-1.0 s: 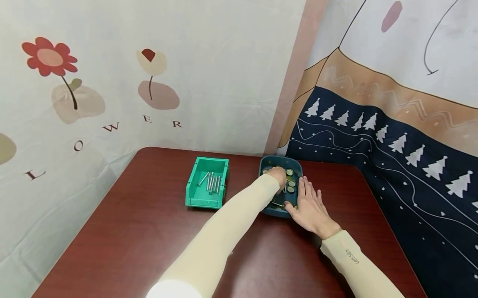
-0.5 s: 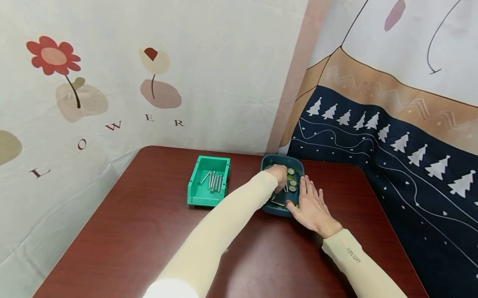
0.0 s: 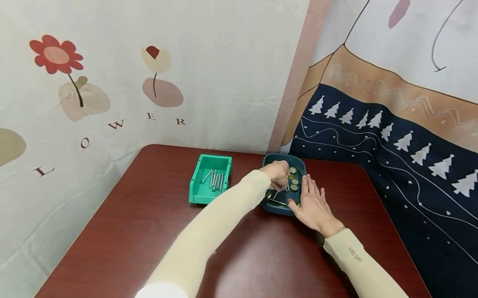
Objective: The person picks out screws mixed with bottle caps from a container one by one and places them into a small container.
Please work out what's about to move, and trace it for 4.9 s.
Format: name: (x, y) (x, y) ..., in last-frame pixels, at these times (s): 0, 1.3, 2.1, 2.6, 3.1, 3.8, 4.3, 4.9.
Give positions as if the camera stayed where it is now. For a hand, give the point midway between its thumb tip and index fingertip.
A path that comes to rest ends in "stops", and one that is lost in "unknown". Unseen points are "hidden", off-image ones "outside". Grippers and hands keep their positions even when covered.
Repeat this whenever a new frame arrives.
long silver screw: (285, 179) (273, 178) (248, 178) (233, 172) (223, 171) (217, 176) (217, 182) hidden
left hand: (280, 183) (268, 182) (245, 177) (230, 172) (219, 170) (211, 174) (212, 171) (222, 165)

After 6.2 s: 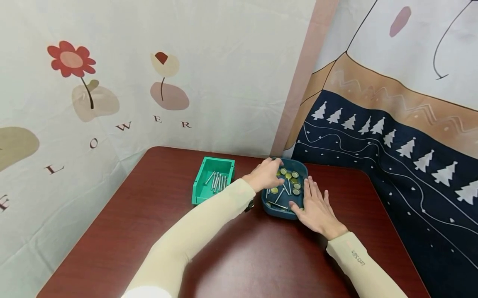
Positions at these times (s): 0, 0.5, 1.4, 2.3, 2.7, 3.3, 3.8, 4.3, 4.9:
long silver screw: (285, 188) hidden hidden hidden hidden hidden (285, 186) (281, 187) (266, 179)
left hand: (277, 172) (285, 182) (282, 185) (278, 193) (277, 192) (279, 190) (286, 186) (283, 178) (269, 171)

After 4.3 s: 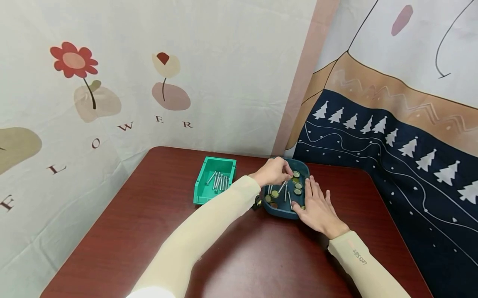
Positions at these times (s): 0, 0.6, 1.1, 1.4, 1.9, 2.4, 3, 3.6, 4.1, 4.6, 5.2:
long silver screw: (282, 186) (267, 179) (248, 172) (234, 171) (220, 176) (218, 180) (218, 182) hidden hidden hidden hidden
left hand: (285, 178) (270, 171) (250, 164) (237, 162) (223, 166) (217, 171) (221, 167) (246, 166) (272, 168) (279, 179) (280, 180)

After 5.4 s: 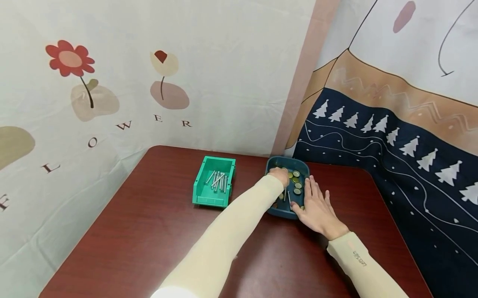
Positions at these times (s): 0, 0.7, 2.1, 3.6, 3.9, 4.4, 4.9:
long silver screw: hidden hidden (274, 185) (247, 176) (240, 176) (230, 172) (221, 175)

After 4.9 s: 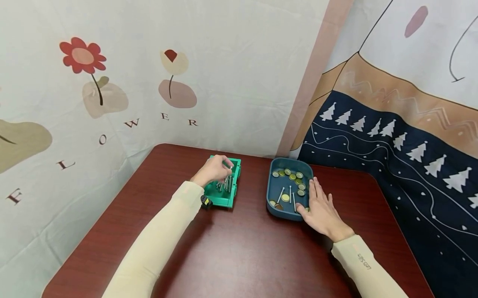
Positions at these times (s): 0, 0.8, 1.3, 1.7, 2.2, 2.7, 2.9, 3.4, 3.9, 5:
left hand: (226, 170) (222, 173) (227, 167) (241, 164) (267, 170) (288, 182) (289, 191) (292, 200) (284, 199) (280, 193)

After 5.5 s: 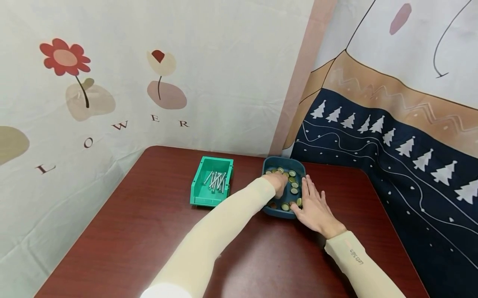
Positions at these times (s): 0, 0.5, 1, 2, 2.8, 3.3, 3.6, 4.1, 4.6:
long silver screw: hidden hidden (284, 183) (279, 177) (268, 170) (258, 167) (249, 166) (237, 166) (224, 166)
left hand: (274, 192) (276, 193) (281, 186) (276, 179) (265, 171) (254, 168) (245, 167) (233, 167) (220, 167)

